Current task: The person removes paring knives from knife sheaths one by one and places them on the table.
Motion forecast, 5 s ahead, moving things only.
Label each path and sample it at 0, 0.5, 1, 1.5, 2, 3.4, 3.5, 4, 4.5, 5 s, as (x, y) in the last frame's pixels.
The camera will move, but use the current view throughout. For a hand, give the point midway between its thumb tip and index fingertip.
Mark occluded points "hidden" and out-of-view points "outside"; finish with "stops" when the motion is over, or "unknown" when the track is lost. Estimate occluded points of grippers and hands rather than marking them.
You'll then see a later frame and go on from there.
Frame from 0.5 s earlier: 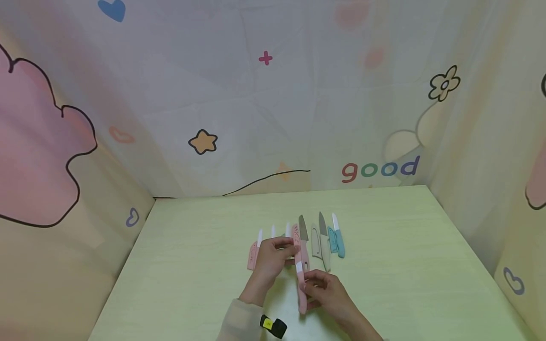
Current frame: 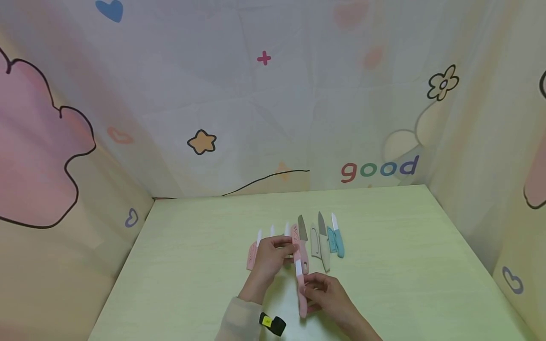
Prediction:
pink paring knife with white blade: (300, 284) (300, 288) (303, 288) (307, 281) (312, 272) (341, 252) (343, 250) (354, 245) (357, 240) (357, 238)
pink knife sheath: (296, 244) (294, 242) (286, 239) (289, 247) (300, 258) (333, 253) (336, 252) (346, 246) (350, 240) (349, 238)
left hand: (296, 238) (294, 236) (288, 232) (290, 238) (299, 248) (332, 249) (335, 248) (343, 245) (346, 240) (344, 238)
right hand: (300, 277) (299, 283) (301, 286) (305, 279) (310, 269) (338, 250) (341, 248) (351, 244) (355, 240) (354, 237)

